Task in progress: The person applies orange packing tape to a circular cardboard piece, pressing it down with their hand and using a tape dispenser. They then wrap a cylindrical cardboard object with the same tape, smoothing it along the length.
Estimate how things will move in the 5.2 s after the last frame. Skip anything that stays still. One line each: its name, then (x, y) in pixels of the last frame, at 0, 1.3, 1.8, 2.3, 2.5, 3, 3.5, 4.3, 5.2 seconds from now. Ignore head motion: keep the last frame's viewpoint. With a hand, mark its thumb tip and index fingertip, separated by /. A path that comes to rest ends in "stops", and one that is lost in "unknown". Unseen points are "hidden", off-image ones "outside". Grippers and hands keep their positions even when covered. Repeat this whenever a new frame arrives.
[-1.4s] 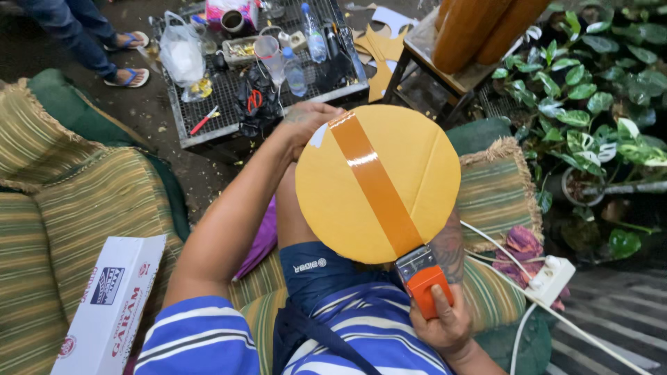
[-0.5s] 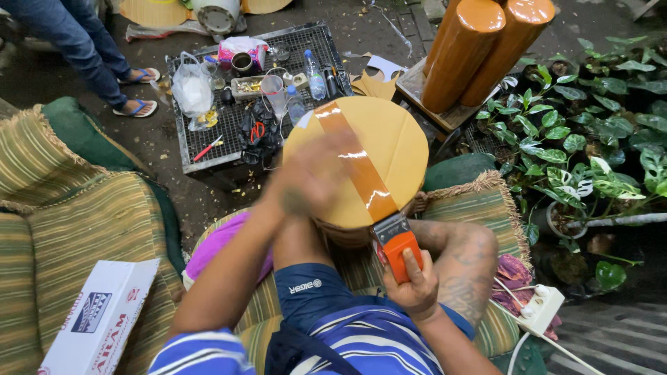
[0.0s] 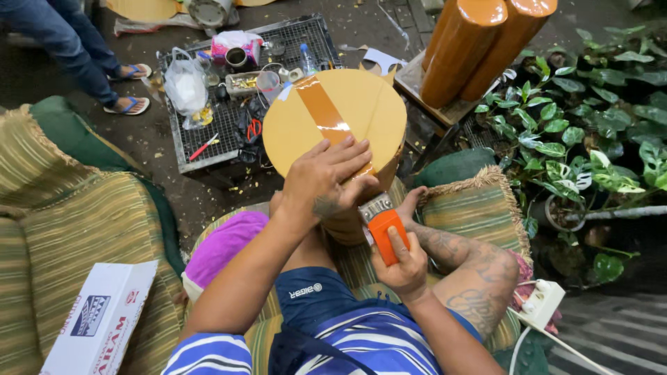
large cardboard cylinder with yellow round cap: (336, 141) (329, 142) (388, 184) (386, 159) (373, 177) (391, 162) (389, 173) (371, 163) (369, 153)
orange tape dispenser: (385, 229) (414, 188) (415, 109) (398, 84) (401, 110) (462, 122) (470, 163) (506, 190) (454, 255)
left hand: (372, 184)/(367, 156) (366, 201)/(366, 172) (368, 253)/(319, 209) (336, 207)/(328, 179) (338, 173)/(333, 152) (325, 174)/(329, 154) (316, 155)/(330, 145) (340, 215)/(323, 175) (404, 233)/(405, 200)
right hand: (376, 246)/(391, 224) (410, 202)/(417, 182) (405, 123)/(415, 105) (407, 94)/(400, 104) (393, 132)/(402, 115) (452, 149)/(460, 133) (442, 178)/(470, 165) (485, 217)/(509, 198) (458, 292)/(464, 272)

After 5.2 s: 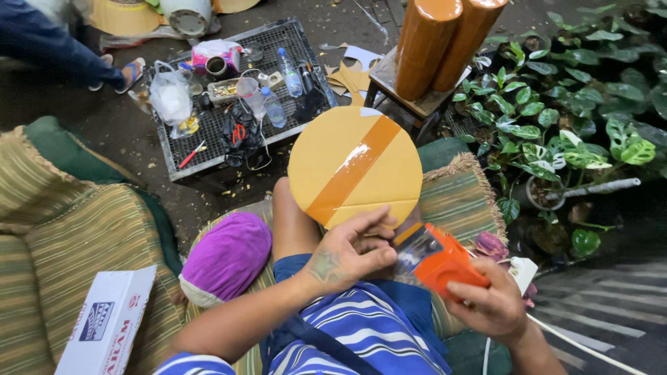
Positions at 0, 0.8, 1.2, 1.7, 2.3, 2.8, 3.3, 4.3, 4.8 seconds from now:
large cardboard cylinder with yellow round cap: (355, 172) (355, 172) (355, 172) (355, 172) (355, 172) (355, 172) (343, 171) (324, 114) (318, 115)
orange tape dispenser: (442, 265) (408, 279) (442, 278) (439, 275) (438, 277) (434, 276) (412, 247) (391, 176) (384, 178)
left hand: (389, 249)/(391, 212) (346, 211)/(346, 213) (274, 104)/(275, 110) (281, 103)/(279, 108) (285, 115)/(286, 121) (286, 122)/(289, 127) (296, 129)/(296, 122) (354, 187)/(371, 118) (368, 144)/(357, 114)
right hand: (448, 300)/(452, 282) (423, 307)/(418, 281) (453, 308)/(450, 277) (445, 305)/(444, 271) (445, 304)/(443, 274) (437, 301)/(442, 277) (403, 256)/(422, 250) (384, 194)/(396, 173) (381, 198)/(387, 173)

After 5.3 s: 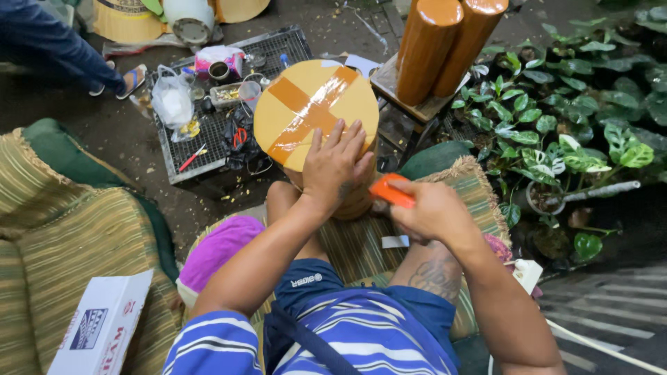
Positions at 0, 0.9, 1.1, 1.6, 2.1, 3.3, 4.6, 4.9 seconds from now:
large cardboard cylinder with yellow round cap: (318, 125) (369, 188) (356, 187) (357, 196) (361, 173) stops
orange tape dispenser: (393, 191) (463, 172) (449, 140) (480, 142) (445, 274) (438, 244) (461, 236) (461, 234)
left hand: (368, 152)/(361, 130) (313, 157)/(318, 119) (296, 190)/(294, 147) (313, 229)/(276, 198) (387, 242)/(400, 227) (396, 212)/(395, 210) (299, 80)/(300, 86) (299, 82)/(299, 87)
right hand: (396, 209)/(393, 181) (438, 180)/(465, 173) (427, 151)/(456, 141) (462, 166)/(494, 145) (441, 303)/(459, 295) (444, 275)/(442, 258) (470, 262)/(471, 233) (468, 261)/(469, 230)

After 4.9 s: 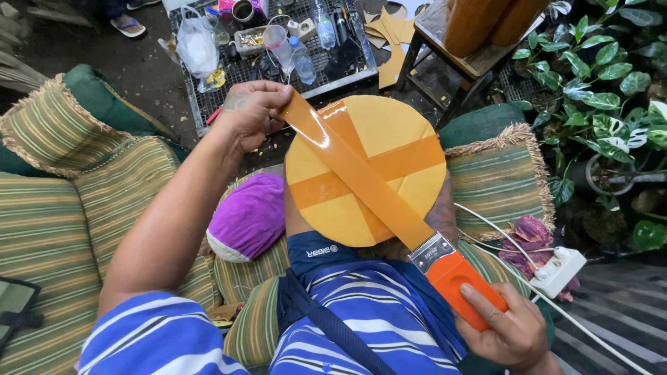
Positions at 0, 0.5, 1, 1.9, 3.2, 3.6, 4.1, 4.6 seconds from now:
large cardboard cylinder with yellow round cap: (365, 171) (365, 171) (372, 167) (370, 154) (351, 160) (351, 166) (340, 171) (351, 203)
orange tape dispenser: (456, 281) (455, 282) (434, 255) (429, 241) (426, 243) (426, 252) (437, 252) (494, 215)
left hand: (289, 88)/(289, 93) (290, 91)/(291, 95) (306, 107)/(307, 110) (278, 80)/(316, 80) (398, 255)/(398, 190) (400, 232)/(400, 194) (394, 222)/(393, 195) (370, 283)/(392, 263)
right hand: (462, 311)/(465, 281) (460, 312)/(464, 284) (426, 268)/(438, 261) (421, 252)/(432, 246) (422, 257)/(428, 248) (425, 268)/(425, 253) (438, 274)/(439, 241) (477, 244)/(509, 213)

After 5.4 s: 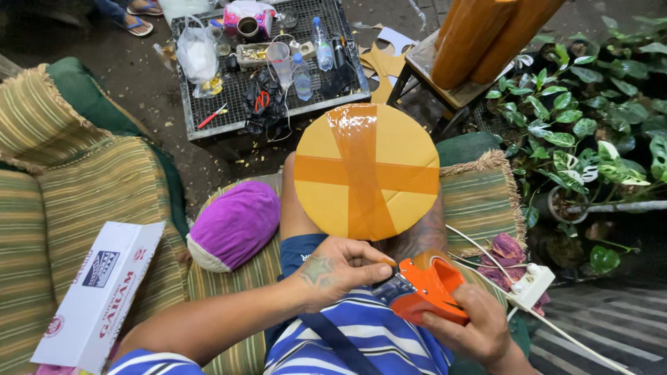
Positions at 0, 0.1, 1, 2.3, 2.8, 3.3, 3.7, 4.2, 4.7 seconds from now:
large cardboard cylinder with yellow round cap: (366, 172) (366, 172) (366, 172) (356, 178) (358, 173) (356, 142) (353, 132) (340, 129) (339, 145)
orange tape dispenser: (425, 291) (412, 290) (421, 275) (420, 268) (420, 257) (423, 225) (418, 214) (415, 218) (430, 233)
left hand: (385, 271)/(392, 267) (373, 255)/(378, 255) (292, 96)/(293, 101) (310, 118)/(300, 121) (307, 118)/(334, 121) (353, 115)/(344, 62) (398, 241)/(408, 155) (385, 217)/(390, 147) (399, 190)/(399, 158)
right hand: (424, 319)/(427, 315) (415, 318)/(415, 305) (431, 305)/(429, 274) (415, 282)/(424, 274) (411, 275)/(424, 261) (416, 240)/(428, 228) (408, 229)/(423, 217) (412, 239)/(415, 217) (434, 252)/(432, 224)

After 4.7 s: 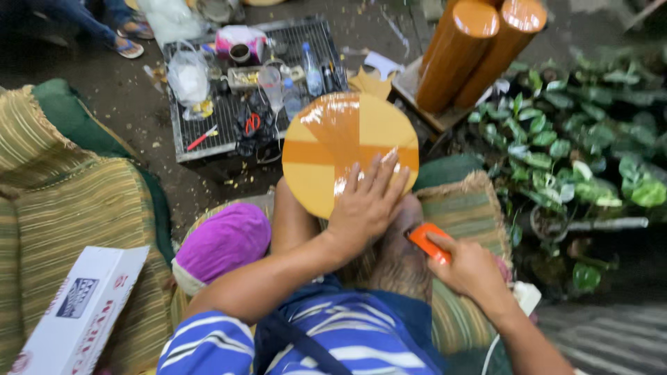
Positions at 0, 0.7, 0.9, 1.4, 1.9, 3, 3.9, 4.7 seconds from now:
large cardboard cylinder with yellow round cap: (350, 156) (345, 170) (337, 172) (337, 172) (337, 172) (337, 172) (334, 174) (347, 165)
orange tape dispenser: (428, 242) (463, 255) (445, 281) (424, 285) (434, 271) (430, 258) (433, 254) (441, 248)
left hand: (401, 200)/(403, 169) (393, 229)/(388, 187) (394, 238)/(405, 229) (377, 263)/(384, 259) (303, 179)/(306, 181) (270, 130)/(273, 134) (262, 139)/(276, 123) (328, 220)/(324, 134)
right hand: (432, 260)/(431, 233) (460, 281)/(473, 255) (453, 308)/(460, 288) (435, 317)/(427, 307) (451, 307)/(438, 275) (449, 284)/(435, 251) (443, 278)/(438, 254) (461, 279)/(446, 244)

